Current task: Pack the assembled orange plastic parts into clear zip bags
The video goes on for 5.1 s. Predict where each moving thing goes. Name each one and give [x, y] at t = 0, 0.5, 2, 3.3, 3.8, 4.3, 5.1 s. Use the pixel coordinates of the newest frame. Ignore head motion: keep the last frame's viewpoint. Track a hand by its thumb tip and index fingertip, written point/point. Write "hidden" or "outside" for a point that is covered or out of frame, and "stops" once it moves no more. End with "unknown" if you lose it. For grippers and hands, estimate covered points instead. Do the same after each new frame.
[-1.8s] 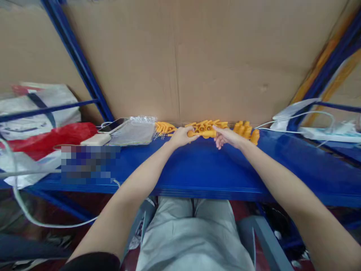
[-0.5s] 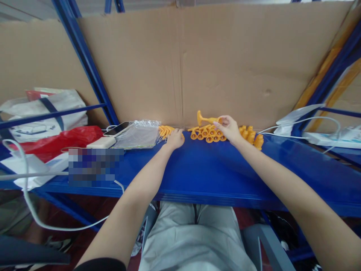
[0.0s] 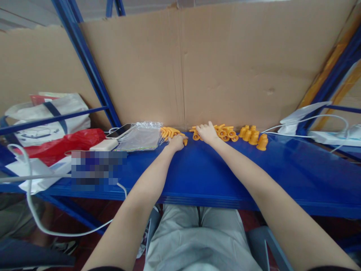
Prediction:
orange T-handle corkscrew: [184, 140] [183, 130] [204, 150] [198, 139] stops
orange bell-shaped plastic sleeve: hidden hidden [243, 134] [216, 143] [216, 142] [219, 138] [218, 136]
left hand: [182, 144]/[189, 141] [180, 133]/[185, 122] [200, 148]/[201, 151] [196, 141]/[194, 138] stops
right hand: [200, 130]/[197, 129] [200, 136]/[196, 125] [243, 132]/[244, 131] [215, 148]/[216, 147] [217, 145]/[220, 142] [218, 143]/[219, 139] [218, 140]/[216, 137]

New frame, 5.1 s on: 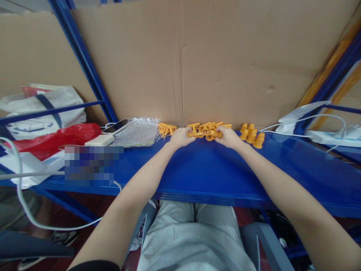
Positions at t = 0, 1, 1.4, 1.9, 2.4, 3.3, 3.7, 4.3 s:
orange T-handle corkscrew: [195, 135] [195, 134] [195, 134] [195, 133] [195, 133] [196, 133] [196, 131] [196, 119]
orange bell-shaped plastic sleeve: [216, 134] [210, 133] [210, 134] [209, 133] [209, 133] [209, 134] [208, 132] hidden
left hand: [193, 138]/[191, 133] [194, 137]/[193, 134] [196, 137]/[193, 134] [196, 135]/[193, 132] [197, 136]/[194, 133] [197, 135]/[194, 132] [196, 133]/[194, 128] [179, 141]/[183, 136]
right hand: [216, 138]/[214, 135] [212, 136]/[205, 129] [210, 138]/[205, 129] [210, 132]/[212, 134] [210, 134]/[213, 133] [209, 133]/[211, 133] [207, 131]/[209, 133] [201, 125]/[200, 122]

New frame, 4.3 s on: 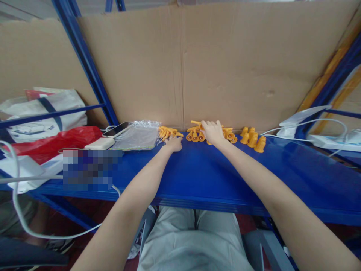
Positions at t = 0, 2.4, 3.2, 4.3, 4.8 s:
orange T-handle corkscrew: [176, 135] [178, 123] [183, 142] [181, 147] [182, 134]
orange bell-shaped plastic sleeve: hidden [251, 142] [242, 142] [243, 137] [243, 131]
left hand: [180, 145]/[183, 139] [176, 131]/[182, 126] [182, 130]/[183, 131] [183, 141]/[183, 140] [184, 133]/[183, 131]
right hand: [202, 128]/[201, 125] [251, 139]/[250, 136] [239, 143]/[237, 136] [236, 140]/[241, 138] [240, 134]/[242, 131]

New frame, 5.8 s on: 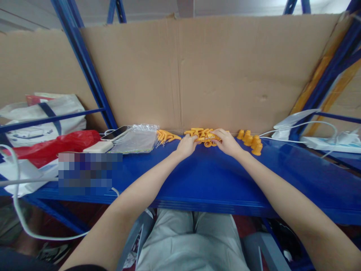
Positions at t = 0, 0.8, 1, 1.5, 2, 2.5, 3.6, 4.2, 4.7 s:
orange T-handle corkscrew: [199, 139] [194, 136] [192, 135] [192, 137] [197, 140] [199, 142] [195, 146] stops
orange bell-shaped plastic sleeve: [214, 137] [215, 136] [215, 135] [214, 139] [217, 140] [215, 142] [209, 145] stops
left hand: [197, 142]/[197, 141] [189, 137]/[190, 136] [187, 137]/[190, 135] [187, 138]/[188, 136] [192, 138]/[193, 137] [200, 144]/[199, 142] [199, 147]/[195, 146] [198, 151]/[194, 147] [197, 151]/[196, 147]
right hand: [212, 139]/[207, 134] [214, 138]/[209, 134] [214, 138]/[209, 133] [212, 141]/[207, 136] [209, 142]/[207, 140] [209, 145]/[207, 139] [210, 145]/[212, 145] [211, 147]/[213, 147] [211, 147]/[213, 148]

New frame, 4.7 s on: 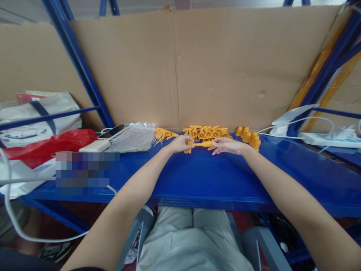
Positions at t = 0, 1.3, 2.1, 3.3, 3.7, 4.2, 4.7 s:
orange T-handle corkscrew: [193, 145] [193, 143] [194, 140] [193, 139] [193, 138] [196, 120] [186, 129]
orange bell-shaped plastic sleeve: [208, 144] [208, 144] [208, 141] [209, 139] [208, 139] [209, 120] hidden
left hand: [195, 148]/[194, 144] [197, 145]/[194, 143] [199, 142]/[193, 140] [199, 141]/[193, 139] [199, 140]/[193, 138] [173, 139]/[174, 133] [170, 143]/[175, 139]
right hand: [209, 144]/[212, 145] [209, 143]/[211, 144] [210, 136]/[208, 144] [211, 130]/[211, 143] [209, 136]/[208, 138] [206, 122]/[210, 119] [186, 134]/[185, 130]

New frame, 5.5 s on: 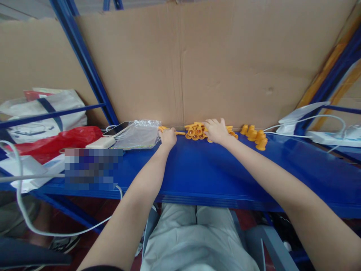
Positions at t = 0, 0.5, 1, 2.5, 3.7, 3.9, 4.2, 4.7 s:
orange T-handle corkscrew: [175, 133] [175, 139] [175, 147] [186, 148] [191, 130] [192, 135] [195, 137] [195, 137]
orange bell-shaped plastic sleeve: hidden hidden [259, 136] [229, 137] [220, 134] stops
left hand: [172, 133]/[176, 133] [173, 126]/[175, 122] [180, 132]/[180, 134] [198, 146]/[197, 147] [191, 133]/[192, 128] [190, 137]/[192, 134] [193, 139]/[194, 136] [191, 140]/[192, 137]
right hand: [205, 131]/[202, 124] [260, 126]/[263, 125] [252, 142]/[254, 143] [227, 142]/[224, 139] [221, 138]/[219, 135] stops

